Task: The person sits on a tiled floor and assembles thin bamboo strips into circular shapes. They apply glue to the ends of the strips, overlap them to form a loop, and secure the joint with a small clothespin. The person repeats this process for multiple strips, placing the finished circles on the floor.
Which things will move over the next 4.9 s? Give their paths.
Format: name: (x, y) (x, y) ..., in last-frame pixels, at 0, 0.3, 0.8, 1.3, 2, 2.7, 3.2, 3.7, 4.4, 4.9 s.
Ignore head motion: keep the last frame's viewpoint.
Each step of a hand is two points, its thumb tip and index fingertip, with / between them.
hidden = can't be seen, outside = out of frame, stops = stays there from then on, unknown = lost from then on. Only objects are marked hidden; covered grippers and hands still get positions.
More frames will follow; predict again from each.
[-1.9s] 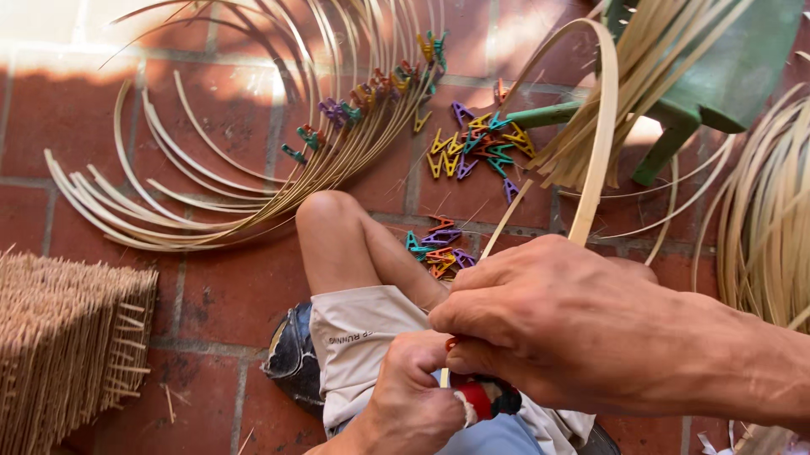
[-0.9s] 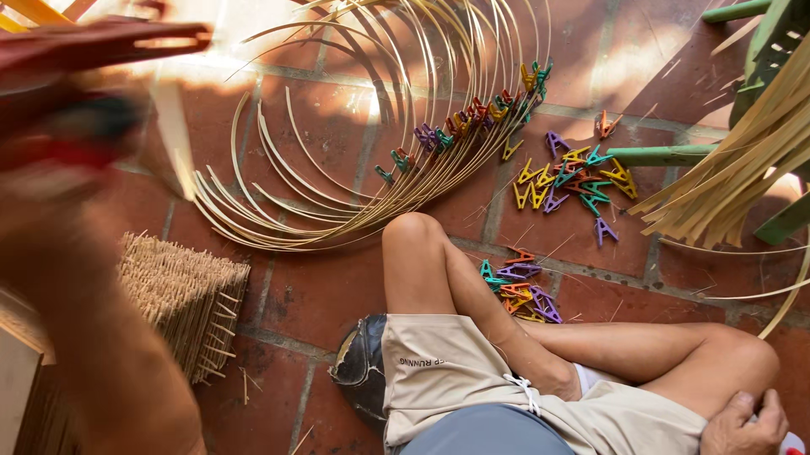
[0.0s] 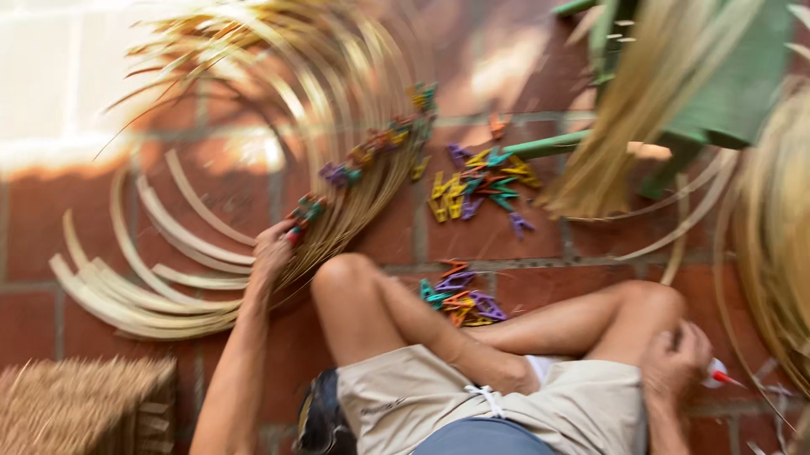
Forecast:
curved bamboo strip pair: (291, 240) (307, 227) (307, 227) (307, 227) (307, 227) (307, 227) hidden hidden hidden hidden
curved bamboo strip pair: hidden (686, 80) (695, 59) (704, 62) (689, 62) (786, 199) (355, 233) (248, 323) (578, 334) (510, 327)
left hand: (293, 227)/(296, 215) (272, 242)/(269, 230) (425, 291)/(430, 272) (427, 295)/(432, 278) (424, 298)/(436, 276) (455, 267)/(469, 256) outside (142, 53)/(172, 58) (462, 404)/(466, 364) (481, 384)/(478, 339)
right hand: (665, 325)/(676, 321) (640, 206)/(643, 199) (640, 147)/(644, 153) (647, 153)/(644, 156) (622, 145)/(629, 143) (729, 217)/(733, 208) (519, 381)/(516, 373) (510, 394)/(508, 386) (568, 231)/(551, 244) (531, 205)/(515, 215)

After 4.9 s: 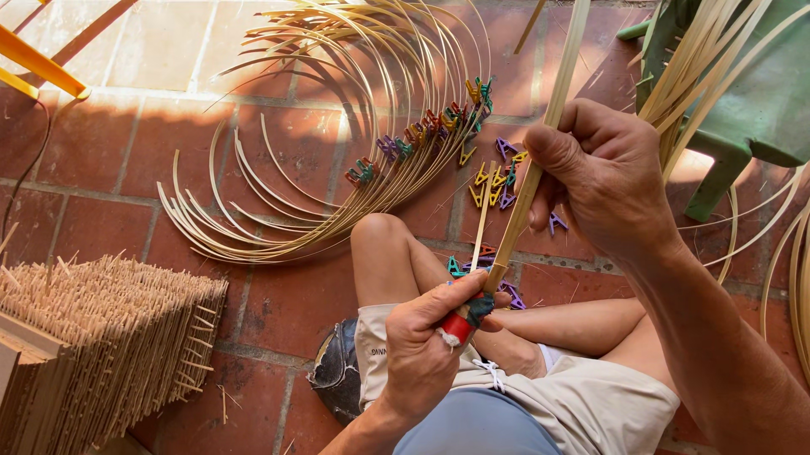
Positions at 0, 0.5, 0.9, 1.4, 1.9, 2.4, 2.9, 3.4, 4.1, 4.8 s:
curved bamboo strip pair: (509, 240) (507, 242) (511, 247) (516, 248) (554, 302) (551, 300) (575, 304) (601, 340) (589, 342) (543, 339)
left hand: (480, 311)/(485, 271) (477, 307)/(482, 271) (482, 312)/(487, 277) (482, 302)/(494, 273) (527, 376)/(542, 337) (542, 379)/(550, 332) (575, 359)/(571, 305) (596, 388)/(596, 332) (588, 387)/(595, 334) (551, 405)/(556, 339)
right hand: (542, 134)/(531, 154) (553, 140)/(533, 152) (543, 170)/(528, 169) (519, 262)/(506, 225) (554, 337)/(540, 261) (552, 353)/(536, 293) (583, 381)/(612, 356) (592, 390)/(621, 384) (593, 423)/(630, 412) (704, 385)/(767, 403)

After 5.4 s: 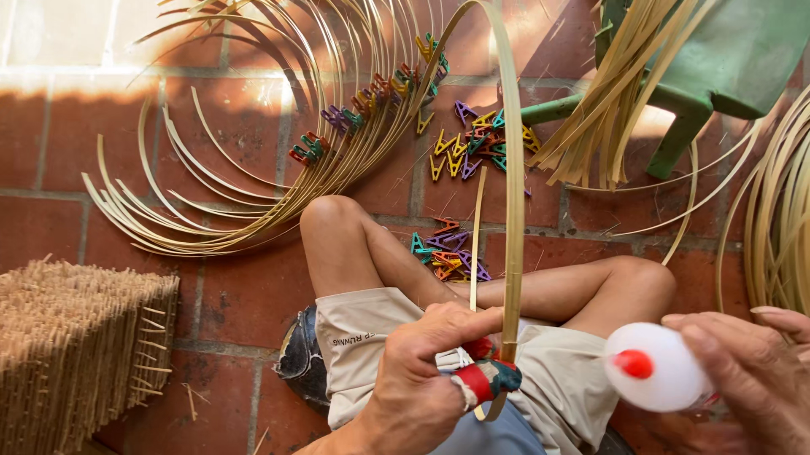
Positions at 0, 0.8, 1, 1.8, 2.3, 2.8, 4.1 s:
curved bamboo strip pair: (511, 310) (544, 303) (544, 301) (494, 292) (475, 302) (491, 281) (457, 275)
white glue bottle with red nozzle: (658, 368) (716, 395) (710, 391) (693, 349) stops
purple clothespin: (519, 192) (519, 192) (519, 192) (519, 192) (519, 192) (528, 227) (497, 342)
left hand: (505, 376)/(510, 315) (526, 375)/(536, 316) (525, 375)/(534, 313) (488, 362)/(500, 315) (470, 376)/(486, 327) (474, 349)/(484, 311) (438, 376)/(451, 321)
right hand: (642, 401)/(696, 332) (692, 412)/(671, 374) (687, 413)/(666, 370) (680, 335)/(730, 347) (571, 258)/(584, 250) (539, 239)/(529, 220) (467, 163)/(474, 160)

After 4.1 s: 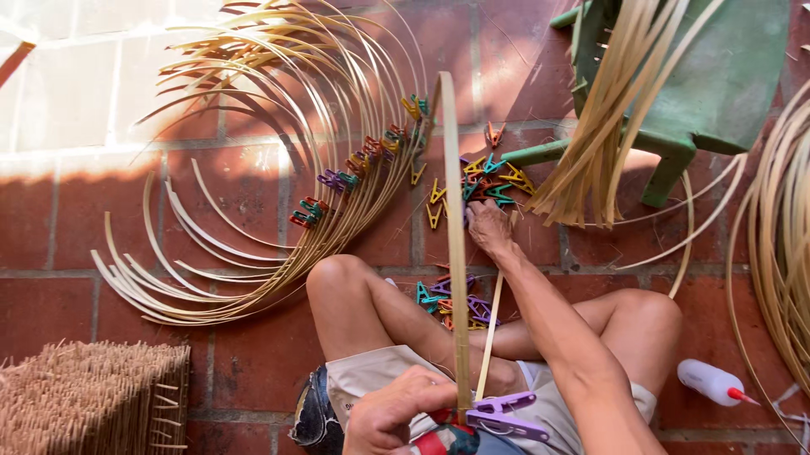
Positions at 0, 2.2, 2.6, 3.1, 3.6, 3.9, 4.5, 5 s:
curved bamboo strip pair: (461, 341) outside (136, 292) (288, 247) (298, 239) stops
purple clothespin: (506, 416) hidden (248, 210) (291, 229) stops
purple clothespin: (470, 215) hidden (253, 214) (292, 233) stops
curved bamboo strip pair: hidden hidden hidden hidden (686, 57) (668, 73) (728, 71) (719, 62)
left hand: (452, 452)/(459, 391) outside (251, 212)/(252, 221) (292, 236)/(300, 229) (404, 293)/(416, 285) (430, 303)/(441, 297) stops
right hand: (463, 206)/(470, 202) (688, 290)/(694, 285) (661, 337)/(672, 329) (664, 328)/(675, 324) (621, 149)/(625, 150) (614, 165)/(622, 170) (644, 156)/(658, 154) (622, 146)/(620, 154)

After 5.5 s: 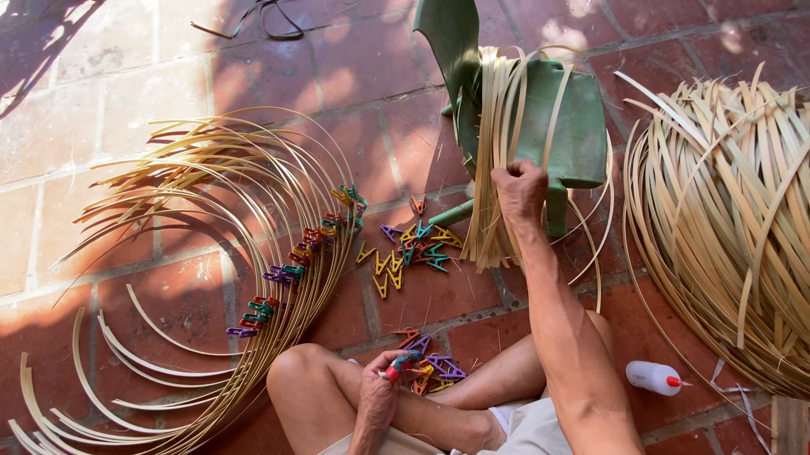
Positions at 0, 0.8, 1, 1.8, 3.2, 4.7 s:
curved bamboo strip pair: (556, 114) (307, 329) (317, 420) (427, 374) (470, 374) (477, 421)
left hand: (403, 365)/(409, 354) (101, 106)/(132, 107) (46, 202)/(91, 180) (423, 453)/(414, 404) (451, 449)/(448, 406) outside/(476, 449)
right hand: (492, 166)/(495, 168) (456, 436)/(460, 427) (477, 389)/(466, 387) (419, 252)/(421, 244) (477, 386)/(473, 342) outside

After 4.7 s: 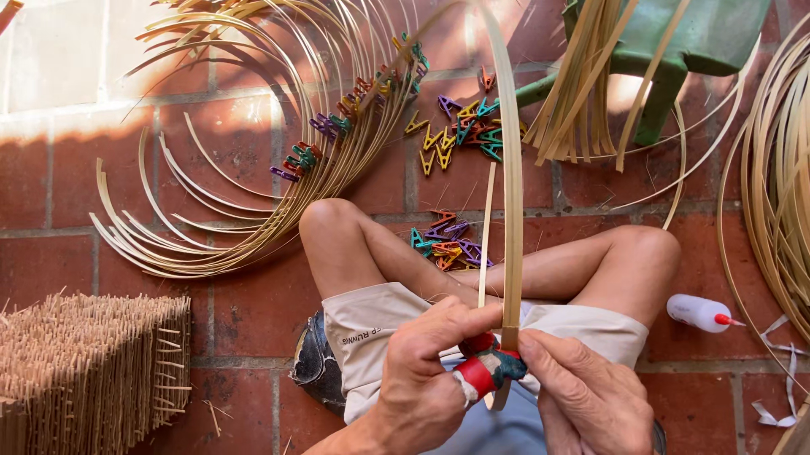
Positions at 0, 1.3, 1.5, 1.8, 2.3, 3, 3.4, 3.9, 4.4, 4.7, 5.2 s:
white glue bottle with red nozzle: (700, 312) (786, 360) (789, 366) outside outside (785, 291) (706, 328) (711, 311) (711, 311) (711, 311) hidden
curved bamboo strip pair: (513, 291) (591, 303) (617, 295) (636, 301) (641, 308) (589, 282) (464, 267) (464, 279) (466, 278) (506, 267) (554, 274)
purple clothespin: hidden hidden hidden (470, 231) (470, 231) (470, 231) (470, 231) (468, 224) (474, 227) (481, 232) (531, 261)
left hand: (498, 368)/(506, 314) (574, 375)/(592, 306) (584, 377)/(610, 307) (606, 378)/(630, 313) (616, 381)/(637, 318) (574, 357)/(580, 300) (472, 329)/(466, 273) (478, 346)/(473, 290) (472, 340)/(473, 287) (498, 337)/(501, 288) (527, 348)/(547, 299)
right hand: (544, 367)/(526, 338) (720, 377)/outside (717, 383)/(797, 327) (734, 416)/(783, 354) (768, 424)/(786, 371) (745, 316)/(809, 283) (678, 330)/(725, 337) (442, 237)/(461, 246) (444, 221)/(461, 222) (520, 223)/(513, 203) (600, 366)/(556, 312)

